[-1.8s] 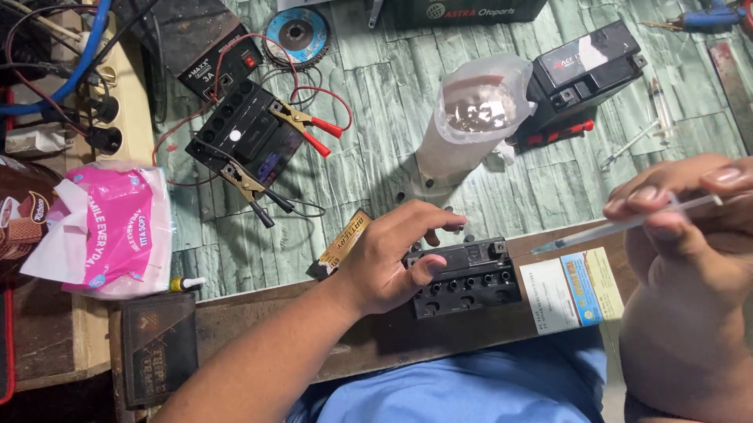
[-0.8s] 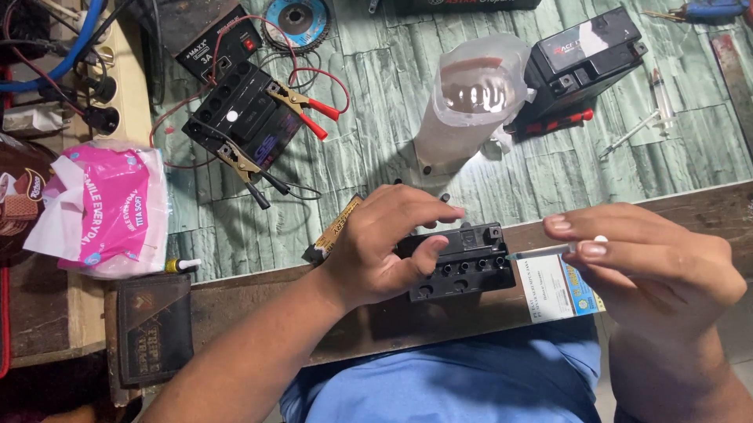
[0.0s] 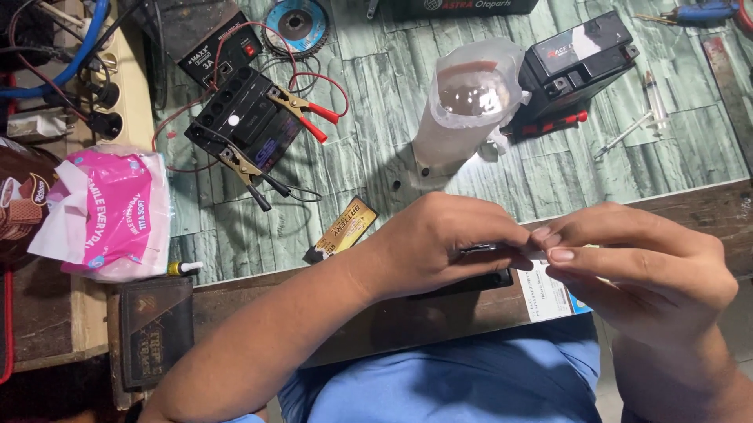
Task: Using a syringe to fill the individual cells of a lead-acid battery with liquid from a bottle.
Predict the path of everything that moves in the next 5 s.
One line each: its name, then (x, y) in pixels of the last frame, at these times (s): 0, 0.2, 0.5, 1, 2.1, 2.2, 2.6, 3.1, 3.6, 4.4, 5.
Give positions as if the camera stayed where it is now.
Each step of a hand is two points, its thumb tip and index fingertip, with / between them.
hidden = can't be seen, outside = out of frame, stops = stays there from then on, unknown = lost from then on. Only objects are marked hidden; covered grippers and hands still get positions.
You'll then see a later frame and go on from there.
thin clear syringe with white plunger and blue needle hub: (535, 253) (537, 254) (536, 252) (542, 253) (545, 251) (546, 251) (549, 250) (553, 250) (555, 250) (571, 247) (577, 233)
right hand: (550, 266)/(556, 253) (546, 262)/(565, 243) (552, 254)/(574, 239) (569, 254)/(599, 241) (593, 250)/(622, 248) (598, 249)/(632, 247) (606, 246)/(649, 241) (621, 238)/(663, 239) (629, 241)/(685, 236) (650, 234)/(693, 215) (560, 261)/(682, 169)

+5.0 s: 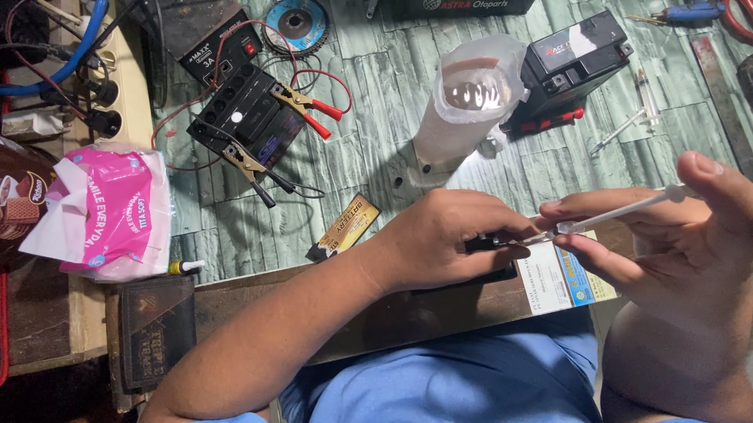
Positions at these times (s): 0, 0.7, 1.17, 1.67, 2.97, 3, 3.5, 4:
thin clear syringe with white plunger and blue needle hub: (582, 223) (620, 218) (651, 204) hidden (622, 35) (622, 35) (613, 35) (599, 172)
left hand: (523, 259)/(534, 237) (526, 273)/(519, 210) (528, 276)/(503, 205) (531, 267)/(483, 242) (528, 252)/(488, 242) (528, 252)/(488, 243) (524, 251)/(484, 245) (429, 161)/(384, 185)
right hand: (565, 253)/(686, 156) (609, 218)/(605, 210) (664, 203)/(652, 187) unknown

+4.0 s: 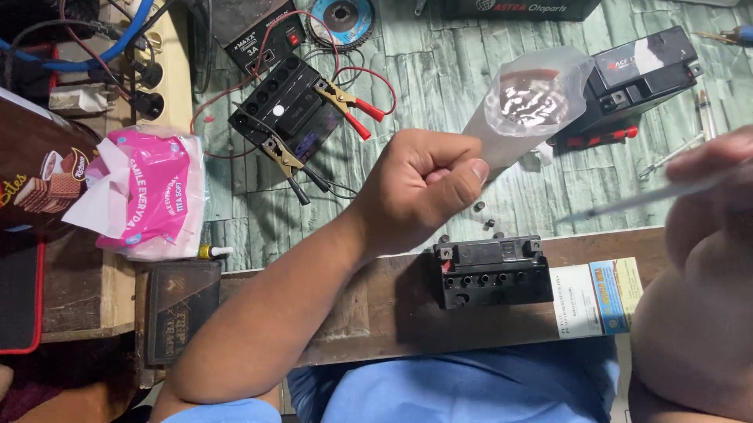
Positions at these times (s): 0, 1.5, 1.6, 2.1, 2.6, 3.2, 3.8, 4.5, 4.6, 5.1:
thin clear syringe with white plunger and blue needle hub: (653, 196) (496, 272) (497, 272) (502, 274) (506, 273) (509, 275) (511, 276) (514, 275) stops
left hand: (488, 177)/(434, 197) (480, 278)/(489, 262) (477, 278)/(488, 262) (480, 281)/(491, 262) (483, 282)/(492, 263) (484, 286)/(494, 265) stops
right hand: (682, 215)/(660, 183) (515, 285)/(514, 262) (514, 282)/(521, 258) (533, 288)/(533, 275) (531, 291)/(538, 277) (549, 290)/(547, 279) (559, 288)/(557, 281) (567, 282)/(573, 287) (564, 282)/(575, 284) (550, 278)/(586, 293)

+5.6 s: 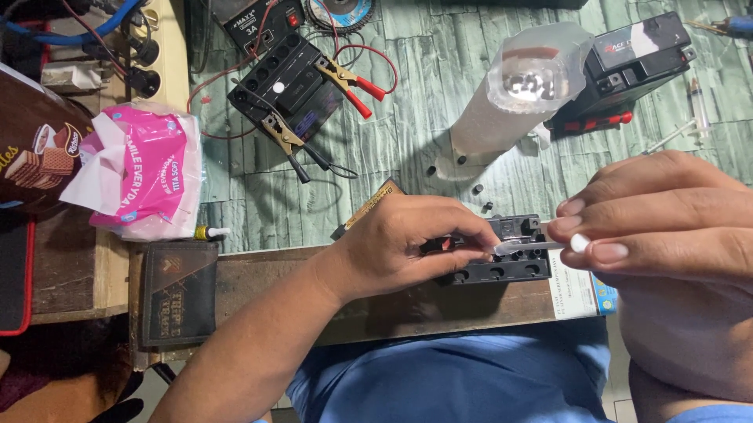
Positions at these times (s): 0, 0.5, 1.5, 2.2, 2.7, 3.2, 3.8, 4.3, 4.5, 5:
thin clear syringe with white plunger and blue needle hub: (518, 247) (519, 245) (545, 238) (640, 255) (702, 68) (674, 66) (671, 68) (660, 69) (679, 59) (612, 236)
left hand: (486, 261)/(492, 242) (483, 258)/(491, 239) (447, 192)/(458, 205) (433, 175)/(459, 199) (442, 177)/(463, 200) (441, 183)/(466, 207) (444, 185)/(466, 208) (445, 186)/(467, 209) (444, 187)/(467, 208) (441, 192)/(466, 210)
right hand: (563, 248)/(588, 258) (564, 266)/(608, 217) (524, 263)/(639, 223) (654, 270)/(672, 236) outside (715, 61)/(703, 55) (710, 64)/(696, 60) (700, 53)/(737, 39) outside (655, 223)/(697, 207)

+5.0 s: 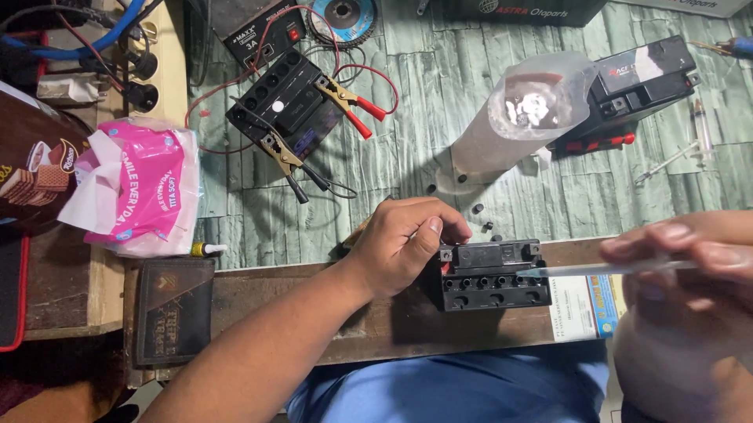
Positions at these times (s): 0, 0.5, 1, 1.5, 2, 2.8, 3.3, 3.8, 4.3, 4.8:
thin clear syringe with white plunger and blue needle hub: (612, 269) (549, 282) (531, 284) (497, 283) (496, 287) (497, 286) (502, 284) (507, 285) (511, 285) (515, 287)
left hand: (438, 223)/(464, 236) (441, 227)/(465, 239) (442, 225)/(465, 241) (481, 291)/(487, 267) (479, 288)/(485, 277) stops
right hand: (655, 258)/(698, 245) (577, 283)/(605, 273) (548, 296)/(574, 282) (506, 302)/(524, 287) (522, 307)/(516, 295) (511, 293)/(547, 278) (518, 291)/(565, 270) (528, 289)/(580, 274) (537, 292)/(600, 275) (556, 288)/(622, 280)

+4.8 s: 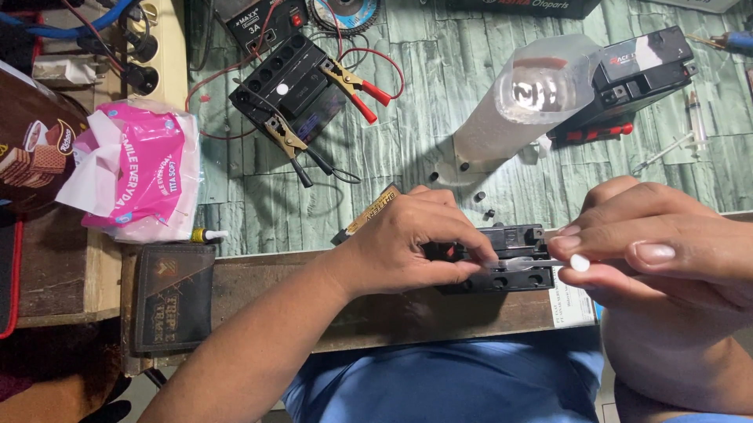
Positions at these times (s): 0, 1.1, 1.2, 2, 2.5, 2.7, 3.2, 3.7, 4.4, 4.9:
thin clear syringe with white plunger and blue needle hub: (521, 264) (530, 265) (530, 265) (531, 263) (533, 264) (533, 264) (532, 254) (535, 254) (532, 253) (528, 245)
right hand: (562, 263)/(631, 249) (595, 267)/(604, 259) (593, 269)/(605, 259) (595, 264)/(662, 252) (599, 270)/(667, 249) (599, 272)/(665, 251) (524, 294)/(641, 190) (516, 281)/(572, 192) (512, 297)/(543, 195) (515, 299)/(537, 190)

